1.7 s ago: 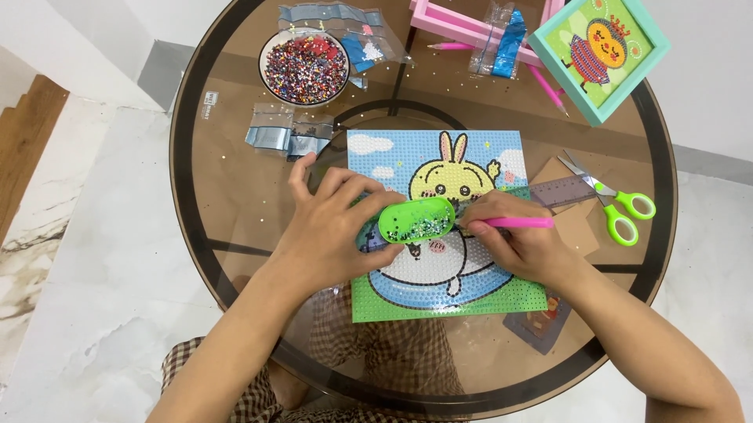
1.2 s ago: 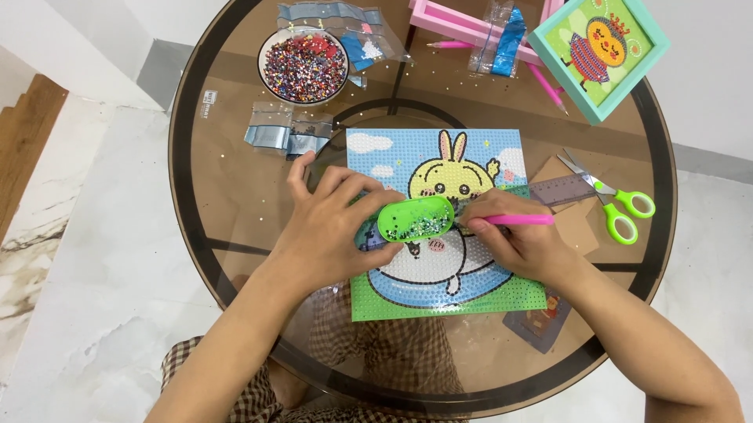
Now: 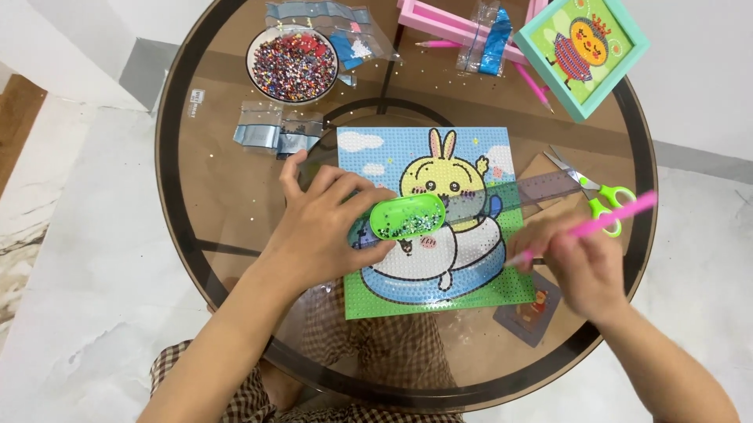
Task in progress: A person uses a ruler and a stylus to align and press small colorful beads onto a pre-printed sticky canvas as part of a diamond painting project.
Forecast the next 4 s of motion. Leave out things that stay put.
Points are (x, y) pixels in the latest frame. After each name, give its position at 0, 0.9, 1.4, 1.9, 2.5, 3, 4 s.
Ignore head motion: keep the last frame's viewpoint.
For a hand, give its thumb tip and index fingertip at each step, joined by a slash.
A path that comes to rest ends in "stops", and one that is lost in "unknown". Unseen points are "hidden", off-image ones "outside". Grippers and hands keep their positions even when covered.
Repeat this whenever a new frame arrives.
green bead tray: (407, 216) (410, 215) (399, 196) (393, 190) (392, 191) (392, 191) (401, 193)
pink stylus pen: (585, 229) (546, 292) (613, 240) (554, 293) (562, 303) (560, 304) (577, 227)
left hand: (392, 243)/(390, 198) (396, 238)/(395, 195) (394, 227)/(383, 179) (385, 217)/(373, 173) (385, 219)/(375, 172) (385, 220)/(373, 174) (381, 215)/(354, 170)
right hand: (556, 237)/(532, 252) (509, 292)/(494, 289) (589, 220)/(562, 221) (534, 290)/(511, 277) (522, 279)/(499, 304) (518, 280)/(495, 305) (535, 226)/(533, 221)

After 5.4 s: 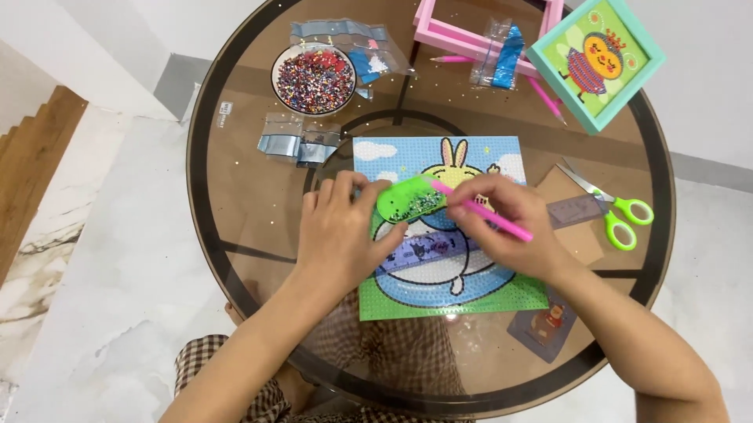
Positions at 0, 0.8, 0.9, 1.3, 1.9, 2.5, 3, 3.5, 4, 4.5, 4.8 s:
green bead tray: (412, 199) (419, 213) (419, 213) (419, 213) (418, 213) (419, 216) (419, 216) (420, 215) (419, 215) (392, 190) (391, 196)
pink stylus pen: (482, 211) (472, 232) (470, 232) (468, 233) (468, 232) (588, 255) (553, 288) (549, 288) (544, 302) (568, 234) (597, 270)
translucent purple ruler: (466, 240) (466, 240) (466, 240) (466, 240) (466, 240) (466, 240) (466, 240) (466, 240) (466, 240) (463, 237) (456, 263)
left hand: (400, 225)/(383, 186) (410, 236)/(402, 199) (408, 236)/(400, 200) (407, 234)/(399, 198) (407, 235)/(399, 199) (413, 239)/(398, 195) (412, 240)/(399, 197) (412, 239)/(399, 194) (411, 239)/(399, 196) (386, 219)/(366, 172) (380, 285)/(351, 262)
right hand: (454, 212)/(450, 199) (437, 235)/(431, 230) (435, 239)/(431, 234) (434, 236)/(429, 232) (434, 236)/(429, 234) (560, 259)/(534, 251) (529, 291)/(517, 288) (523, 290)/(514, 288) (490, 303)/(490, 297) (538, 235)/(531, 232) (557, 268)/(554, 268)

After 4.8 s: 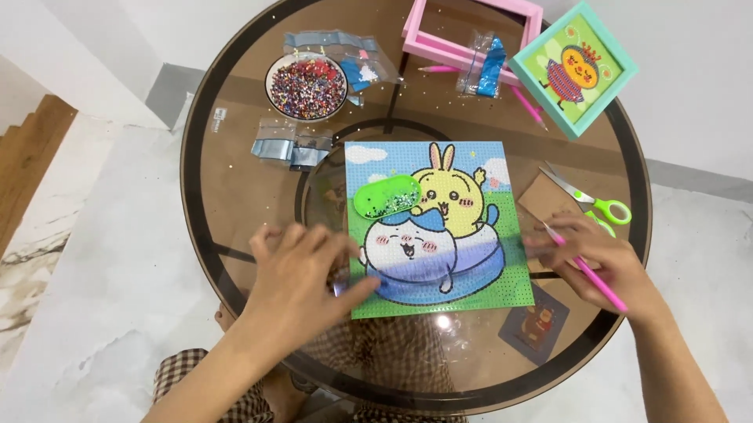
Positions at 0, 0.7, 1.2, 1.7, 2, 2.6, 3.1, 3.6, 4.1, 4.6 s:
green bead tray: (387, 196) (387, 196) (415, 230) (412, 245) (412, 245) (413, 245) (416, 246) (417, 244) (417, 244) (393, 216)
pink stylus pen: (585, 268) (573, 246) (529, 259) (465, 267) (464, 266) (460, 268) (568, 264) (542, 297) (537, 304) (578, 243)
translucent purple ruler: (453, 261) (463, 250) (479, 230) (479, 230) (479, 230) (479, 230) (479, 230) (479, 230) (479, 230) (466, 247)
left hand: (380, 284)/(351, 263) (378, 245)/(356, 201) (406, 256)/(392, 216) (401, 266)/(398, 228) (401, 266)/(396, 229) (403, 266)/(395, 230) (402, 268)/(395, 232) (403, 262)/(397, 228) (403, 261)/(398, 227) (393, 243)/(373, 200)
right hand: (548, 267)/(545, 266) (540, 243)/(534, 248) (479, 254)/(454, 245) (420, 268)/(414, 264) (418, 268)/(412, 264) (420, 271)/(412, 265) (513, 267)/(494, 264) (497, 296)/(489, 298) (489, 297)/(482, 298) (545, 246)/(537, 236)

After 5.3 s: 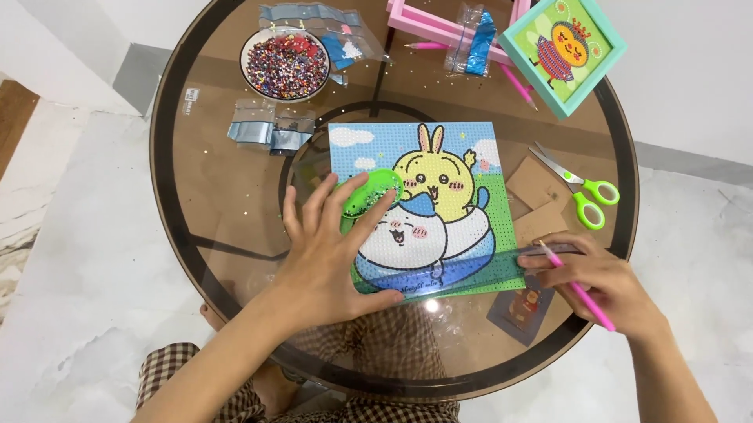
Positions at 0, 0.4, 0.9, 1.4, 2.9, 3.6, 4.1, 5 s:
green bead tray: (369, 193) (369, 193) (371, 193) (399, 231) stops
pink stylus pen: (576, 286) (563, 238) (595, 229) (454, 249) (448, 241) (449, 240) (551, 228) (522, 273)
translucent purple ruler: (466, 273) (458, 237) (457, 201) stops
left hand: (402, 304)/(395, 191) (391, 261)/(375, 171) (371, 221)/(350, 181) (388, 255)/(384, 216) (384, 250)/(381, 215) (384, 250)/(380, 215) (381, 254)/(378, 216) (391, 251)/(376, 211)
right hand: (550, 278)/(535, 287) (539, 235)/(526, 243) (544, 212)/(531, 209) (412, 252)/(403, 250) (412, 246)/(406, 243) (412, 246)/(406, 243) (503, 234)/(482, 239) (485, 276)/(477, 277)

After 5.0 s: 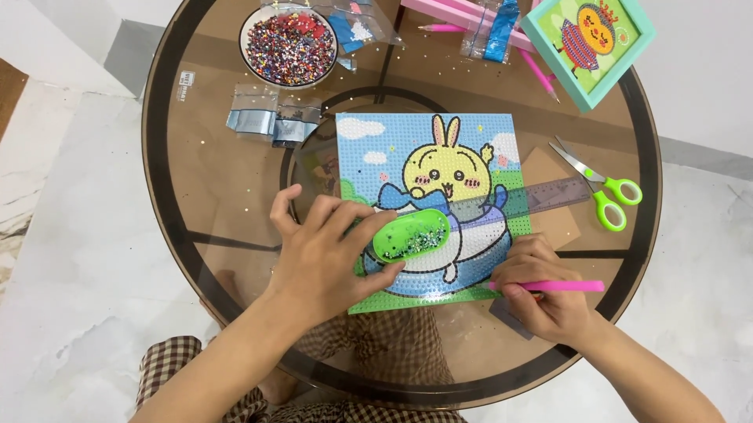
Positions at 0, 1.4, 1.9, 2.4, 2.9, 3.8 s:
green bead tray: (411, 235) (374, 191) (374, 191) (374, 191) (392, 211) (397, 242)
pink stylus pen: (546, 286) (586, 243) (609, 291) (617, 232) (489, 245) (451, 267)
translucent purple ruler: (474, 210) (459, 226) (474, 273) (451, 238) stops
left hand: (404, 257)/(389, 215) (377, 231)/(345, 151) (397, 293)/(414, 206) (374, 225)/(346, 158) (380, 243)/(371, 196) (394, 264)/(383, 220)
right hand: (505, 287)/(495, 286) (547, 234)/(555, 233) (568, 281)/(572, 285) (575, 233)/(573, 220) (455, 241)/(442, 234) (412, 273)/(402, 261)

